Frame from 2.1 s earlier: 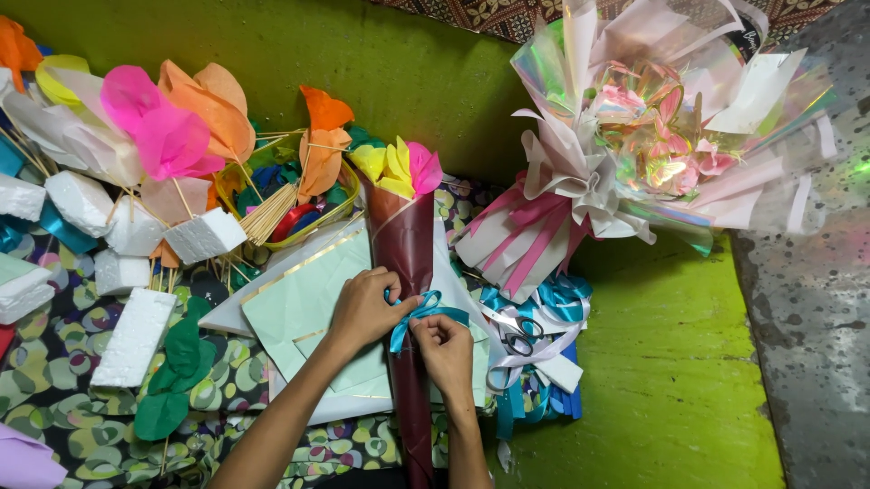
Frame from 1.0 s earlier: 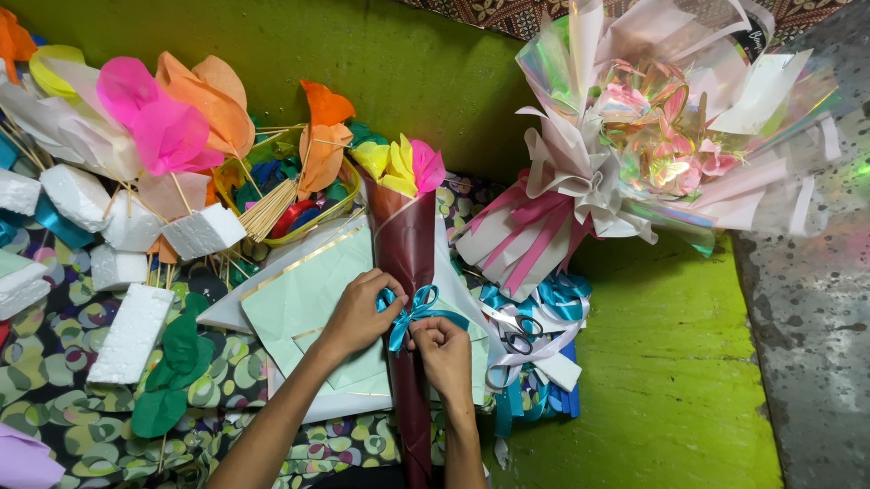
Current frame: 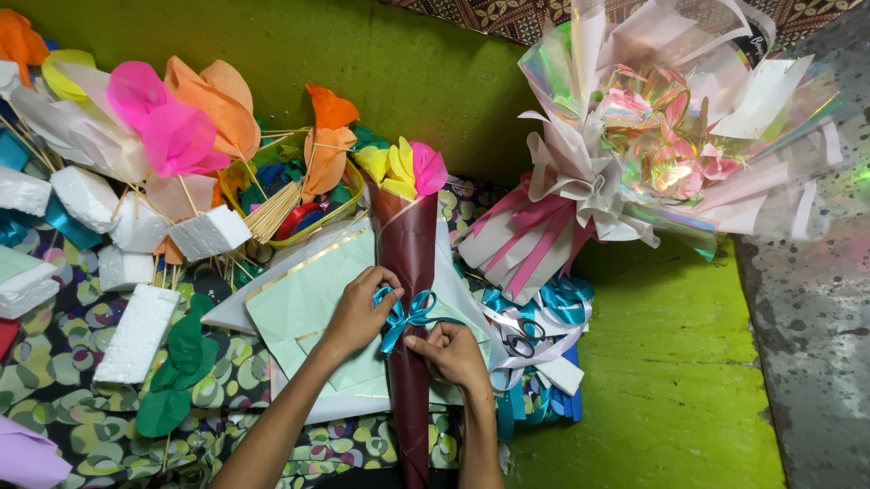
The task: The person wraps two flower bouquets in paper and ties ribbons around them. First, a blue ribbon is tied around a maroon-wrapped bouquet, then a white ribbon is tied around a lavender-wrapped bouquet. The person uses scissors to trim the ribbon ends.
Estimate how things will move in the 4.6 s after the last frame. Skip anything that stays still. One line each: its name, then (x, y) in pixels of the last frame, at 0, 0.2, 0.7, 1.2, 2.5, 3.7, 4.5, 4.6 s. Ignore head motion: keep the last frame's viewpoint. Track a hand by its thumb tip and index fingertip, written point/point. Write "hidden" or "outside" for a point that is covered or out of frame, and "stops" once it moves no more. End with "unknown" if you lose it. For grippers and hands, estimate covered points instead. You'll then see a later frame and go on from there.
maroon-wrapped bouquet: (408, 281) (409, 284) (377, 255) (163, 252) outside (47, 435) stops
blue satin ribbon: (406, 318) (409, 320) (398, 333) (264, 342) hidden hidden hidden hidden
lavender-wrapped orange bouquet: (27, 454) (27, 454) (27, 454) (27, 454) hidden (357, 261) (385, 283) (387, 280)
left hand: (399, 292)/(399, 286) (399, 283)/(377, 269) (404, 315)/(337, 275) (218, 348)/(159, 302) unknown
right hand: (411, 342)/(425, 349) (407, 350)/(430, 353) (359, 395)/(405, 341) (285, 414)/(316, 349) outside (330, 387)/(345, 316) (548, 321)/(561, 305) (545, 317)/(554, 306)

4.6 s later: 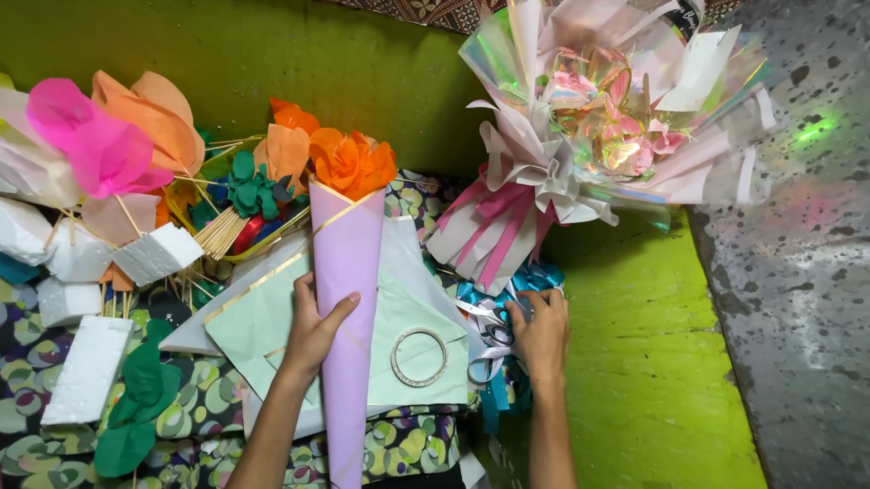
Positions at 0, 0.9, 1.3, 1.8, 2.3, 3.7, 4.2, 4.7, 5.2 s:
lavender-wrapped orange bouquet: (348, 289) (376, 300) (382, 296) (390, 300) (378, 311) (360, 304) stops
white satin ribbon: (495, 323) (461, 320) (323, 330) (326, 330) (323, 322) (328, 324) (414, 327) (353, 302) (383, 299)
left hand: (357, 300)/(323, 277) (362, 389)/(373, 317) (299, 361)/(308, 346) (328, 326)/(339, 297) (305, 304)/(313, 284) (269, 303)/(299, 290) (314, 282)/(338, 259) (323, 274)/(348, 285) (366, 322)/(369, 293)
right hand: (514, 308)/(522, 297) (433, 342)/(421, 350) (378, 376)/(374, 353) (394, 352)/(388, 317) (383, 308)/(404, 322) (416, 296)/(432, 313) (452, 314)/(465, 335) (531, 340)/(486, 325) (366, 312)/(371, 307)

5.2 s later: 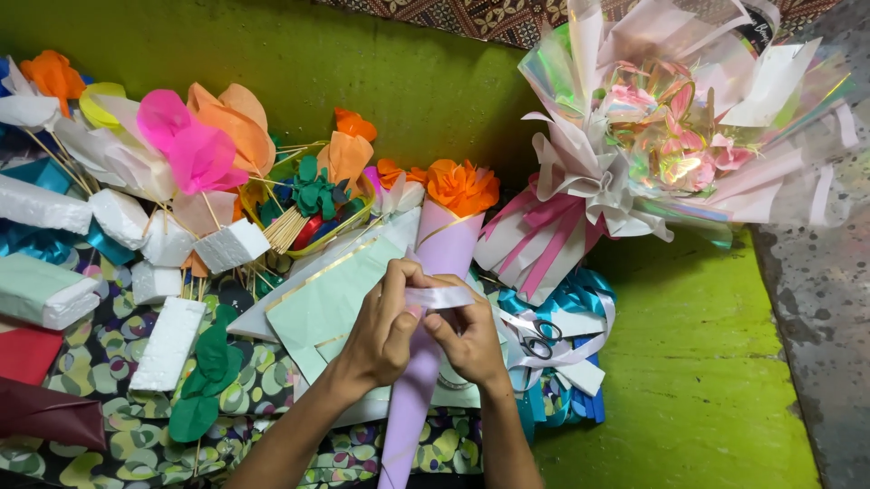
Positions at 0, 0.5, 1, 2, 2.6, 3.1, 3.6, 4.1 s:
lavender-wrapped orange bouquet: (432, 278) (432, 278) (432, 278) (432, 278) (429, 301) (427, 304) (422, 305) (412, 307)
white satin ribbon: (435, 296) (440, 305) (445, 299) (442, 284) (428, 320) (427, 320) (423, 324) (413, 334)
left hand: (419, 316)/(422, 289) (428, 287)/(435, 279) (453, 306)/(432, 303) (360, 254)/(383, 239) (359, 302)/(331, 254) (406, 317)/(400, 283) (404, 313)/(392, 332) (394, 326)/(363, 347)
right hand: (420, 307)/(422, 303) (457, 295)/(448, 318) (461, 285)/(478, 276) (517, 280)/(502, 292) (521, 300)/(520, 294) (453, 326)/(458, 322) (440, 338)/(441, 346) (442, 325)/(469, 352)

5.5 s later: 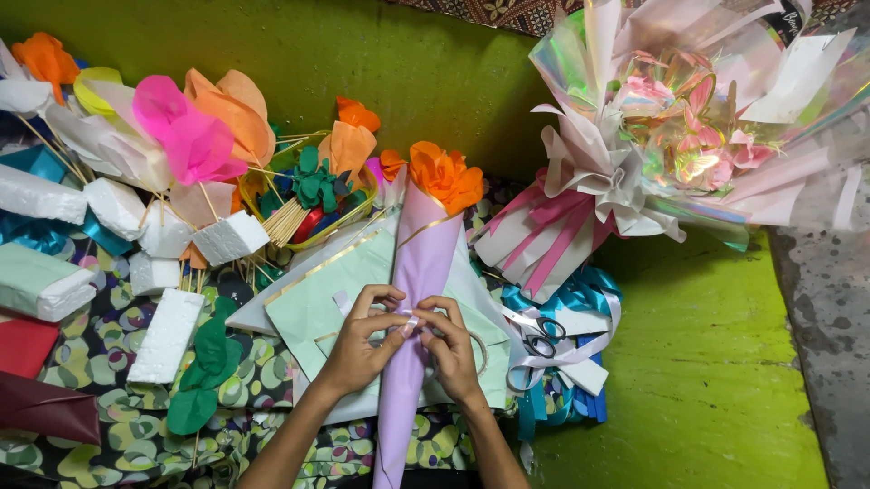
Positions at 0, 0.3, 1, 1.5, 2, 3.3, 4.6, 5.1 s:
left hand: (409, 327)/(417, 325) (421, 336)/(426, 327) (418, 335)/(410, 309) (412, 317)/(410, 316) (415, 305)/(414, 304) (406, 304)/(403, 301) (380, 303)/(381, 298) (369, 300)/(375, 296)
right hand: (420, 329)/(410, 310) (411, 329)/(404, 322) (419, 316)/(408, 319) (427, 312)/(419, 312) (431, 309)/(425, 300) (435, 320)/(427, 313) (428, 335)/(434, 340) (420, 338)/(422, 347)

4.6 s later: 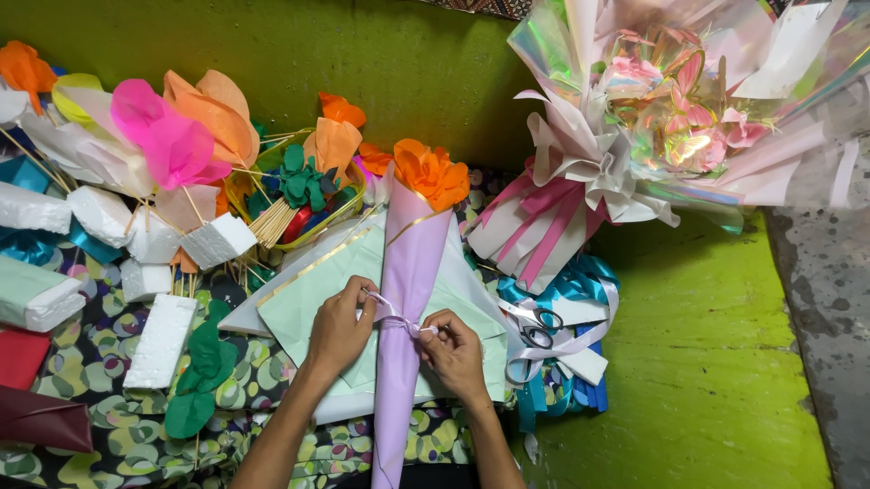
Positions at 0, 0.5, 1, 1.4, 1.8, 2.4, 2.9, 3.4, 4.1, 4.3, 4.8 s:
white satin ribbon: (409, 325) (403, 323) (401, 328) (403, 325) (395, 326) (400, 325) (402, 327) (396, 326) (395, 314) (404, 318) (413, 321)
left hand: (371, 300)/(372, 295) (360, 297)/(366, 294) (357, 300)/(359, 299) (359, 302)/(362, 298) (352, 305)/(360, 305) (353, 310)/(354, 291) (374, 305)/(376, 281) (389, 300)/(373, 269) (403, 331)/(391, 318) (397, 331)/(399, 317) (404, 325)/(409, 314)
right hand: (419, 331)/(426, 336) (411, 334)/(414, 343) (410, 345)/(435, 354) (405, 333)/(429, 341) (414, 340)/(435, 355) (466, 308)/(439, 311) (414, 345)/(415, 338) (380, 391)/(382, 362) (407, 301)/(408, 304) (418, 317)/(425, 321) (423, 331)/(436, 349)

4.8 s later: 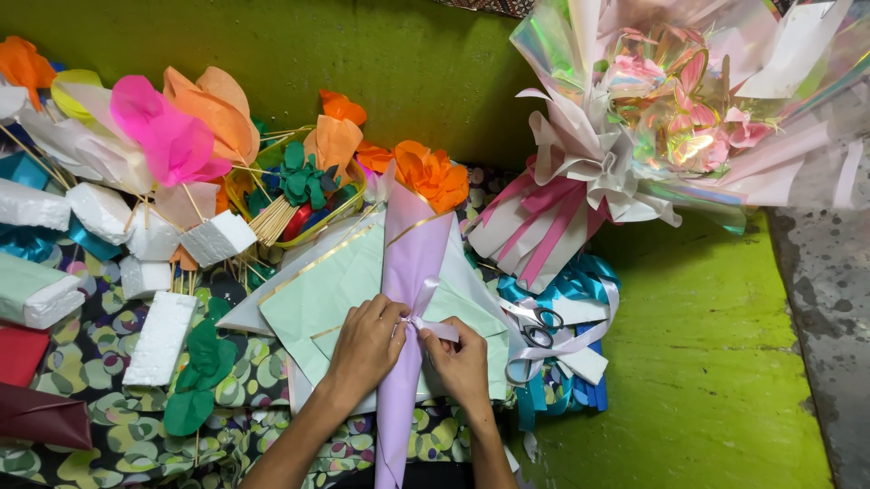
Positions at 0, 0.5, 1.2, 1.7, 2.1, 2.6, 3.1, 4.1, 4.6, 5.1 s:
white satin ribbon: (413, 321) (423, 331) (412, 322) (409, 322) (406, 322) (388, 321) (397, 308) (405, 319) (411, 319) (419, 319)
left hand: (404, 324)/(409, 313) (396, 324)/(414, 318) (384, 315)/(390, 306) (392, 340)/(384, 310) (369, 330)/(384, 319) (388, 330)/(395, 310) (390, 321)/(391, 298) (368, 330)/(379, 335) (417, 318)/(396, 307) (413, 320)/(401, 320)
right hand: (423, 330)/(435, 349) (419, 340)/(423, 351) (438, 331)/(439, 353) (432, 336)/(434, 351) (427, 337)/(436, 359) (394, 341)/(392, 320) (408, 316)/(407, 313) (437, 318)/(440, 320) (420, 339)/(426, 336) (406, 356)/(415, 352)

